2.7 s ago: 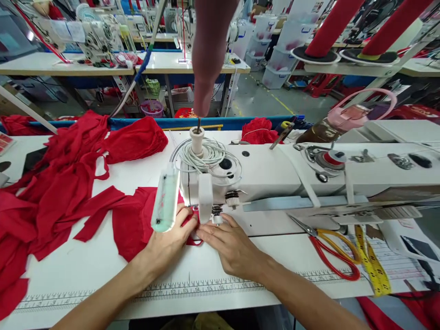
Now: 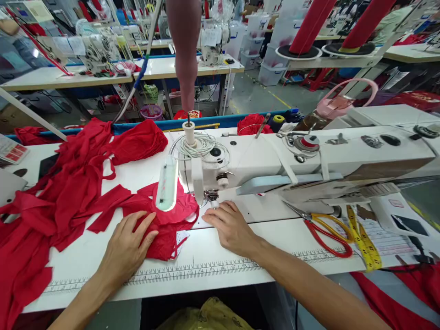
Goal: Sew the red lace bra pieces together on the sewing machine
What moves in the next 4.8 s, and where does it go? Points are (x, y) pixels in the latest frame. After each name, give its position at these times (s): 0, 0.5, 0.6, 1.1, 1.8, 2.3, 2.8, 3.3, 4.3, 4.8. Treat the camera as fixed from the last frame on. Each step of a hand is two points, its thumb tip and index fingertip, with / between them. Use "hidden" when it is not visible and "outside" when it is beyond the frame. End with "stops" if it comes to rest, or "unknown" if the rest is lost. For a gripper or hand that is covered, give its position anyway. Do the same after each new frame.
red lace bra: (158, 220) (193, 246) (195, 247) (205, 245) (203, 243) (200, 233) (198, 238) (200, 242) (200, 242) (199, 236)
left hand: (152, 231)/(156, 218) (190, 275)/(196, 270) (188, 257)/(193, 247) (197, 248)/(201, 245) (177, 222)/(184, 214) (184, 218)/(194, 219) (187, 228)/(194, 228) (190, 231)/(202, 229) (193, 238)/(205, 234) (179, 204)/(184, 205)
right hand: (219, 221)/(203, 220) (222, 259)/(209, 253) (226, 263)/(221, 249) (236, 234)/(234, 231) (202, 237)/(196, 229) (203, 240)/(196, 232) (206, 252)/(196, 237) (211, 246)/(207, 242) (209, 247)/(205, 238) (202, 243)/(204, 235)

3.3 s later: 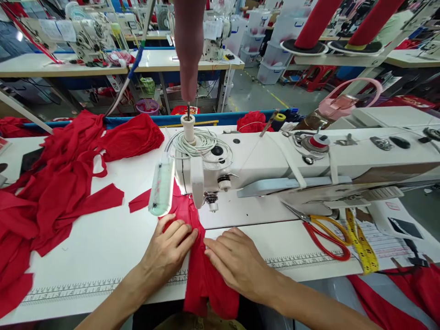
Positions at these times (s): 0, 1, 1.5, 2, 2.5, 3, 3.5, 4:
red lace bra: (197, 246) (197, 245) (196, 239) stops
left hand: (187, 234)/(199, 231) (190, 241)/(202, 237) (174, 204)/(181, 206) (180, 214)/(193, 204) (179, 216)/(191, 211) (188, 219)/(195, 218) (183, 224)/(197, 222) (181, 225)/(196, 224)
right hand: (208, 250)/(204, 245) (206, 251)/(202, 241) (199, 246)/(201, 238) (200, 243)/(194, 231) (200, 243)/(193, 230) (200, 243)/(195, 233) (200, 243)/(196, 233) (199, 238)/(195, 231)

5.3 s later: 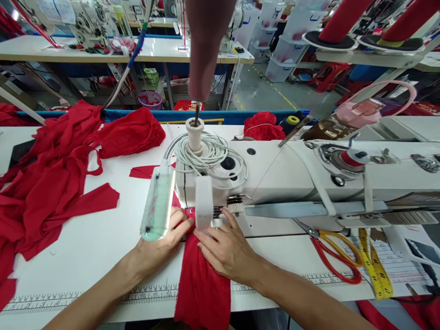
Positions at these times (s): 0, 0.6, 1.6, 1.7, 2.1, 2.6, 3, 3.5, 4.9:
red lace bra: (192, 246) (193, 249) (190, 250) (190, 250) (191, 251) (188, 252) (190, 250) (179, 251) (129, 251)
left hand: (173, 226)/(191, 220) (183, 225)/(192, 211) (187, 228)/(191, 220) (184, 228)/(190, 222) (185, 230)/(196, 222) (184, 233)/(196, 223) (181, 233)/(195, 220) (178, 234)/(184, 212) (181, 232)/(187, 222)
right hand: (201, 243)/(193, 232) (202, 239)/(195, 227) (205, 232)/(202, 233) (205, 232)/(202, 235) (206, 232)/(203, 233) (212, 226)/(213, 239) (214, 227)/(214, 242) (217, 224)/(211, 232) (203, 232)/(191, 232)

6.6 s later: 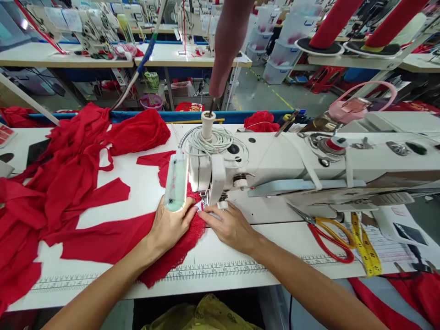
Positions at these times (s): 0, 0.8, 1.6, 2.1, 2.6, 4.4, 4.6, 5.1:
red lace bra: (148, 231) (150, 229) (148, 228) (144, 229) (149, 226) (156, 239) (148, 223) (148, 222)
left hand: (193, 205)/(194, 206) (193, 205)/(197, 204) (184, 212)/(193, 209) (178, 219)/(190, 213) (187, 213)/(200, 203) (181, 201)/(187, 204) (188, 208)/(192, 210) (187, 205)/(194, 206)
right hand: (211, 215)/(200, 213) (211, 216)/(199, 212) (215, 214)/(201, 205) (213, 213)/(201, 203) (216, 214)/(201, 203) (217, 214)/(206, 213) (216, 215)/(206, 213) (215, 214)/(209, 217)

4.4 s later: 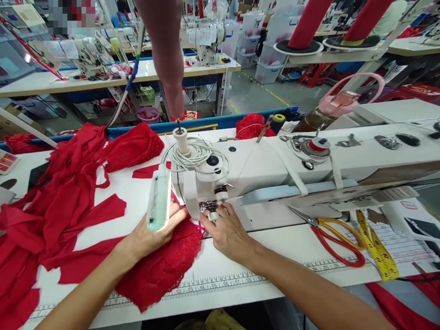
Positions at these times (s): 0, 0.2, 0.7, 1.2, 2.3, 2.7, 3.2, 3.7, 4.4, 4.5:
red lace bra: (151, 257) (143, 240) (143, 238) (143, 240) (142, 237) (141, 238) (146, 240) (146, 241) (143, 239) (141, 241)
left hand: (175, 214)/(182, 216) (183, 220)/(188, 222) (182, 217)/(190, 217) (180, 221)/(193, 217) (185, 221)/(196, 215) (183, 219)/(197, 220) (183, 227)/(196, 215) (184, 227)/(193, 213) (183, 229)/(187, 209) (180, 229)/(181, 210)
right hand: (215, 224)/(204, 224) (214, 225)/(203, 224) (212, 224)/(207, 227) (216, 225)/(208, 230) (222, 222)/(208, 215) (221, 223)/(205, 216) (216, 225)/(208, 227) (214, 224)/(210, 232) (213, 226)/(200, 223) (212, 228)/(197, 221)

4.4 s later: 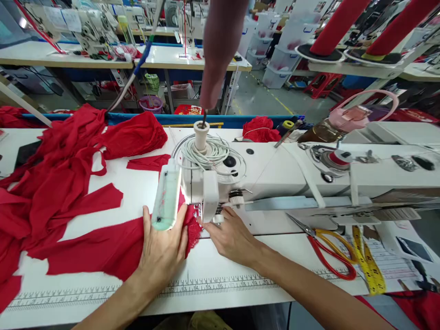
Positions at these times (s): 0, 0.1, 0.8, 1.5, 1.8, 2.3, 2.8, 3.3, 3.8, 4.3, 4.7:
red lace bra: (139, 235) (137, 236) (137, 220) (139, 218) stops
left hand: (181, 227)/(188, 207) (178, 227)/(181, 207) (183, 242)/(185, 234) (186, 242)/(189, 227) (187, 243)/(190, 228) (188, 242)/(190, 224) (189, 240)/(191, 221) stops
right hand: (212, 226)/(199, 222) (211, 229)/(196, 220) (202, 219)/(188, 207) (207, 220)/(191, 212) (206, 220)/(190, 213) (209, 221)/(192, 214) (209, 218)/(191, 211) (211, 221)/(191, 213) (210, 221)/(193, 214) (208, 221)/(191, 213) (208, 219)/(194, 210)

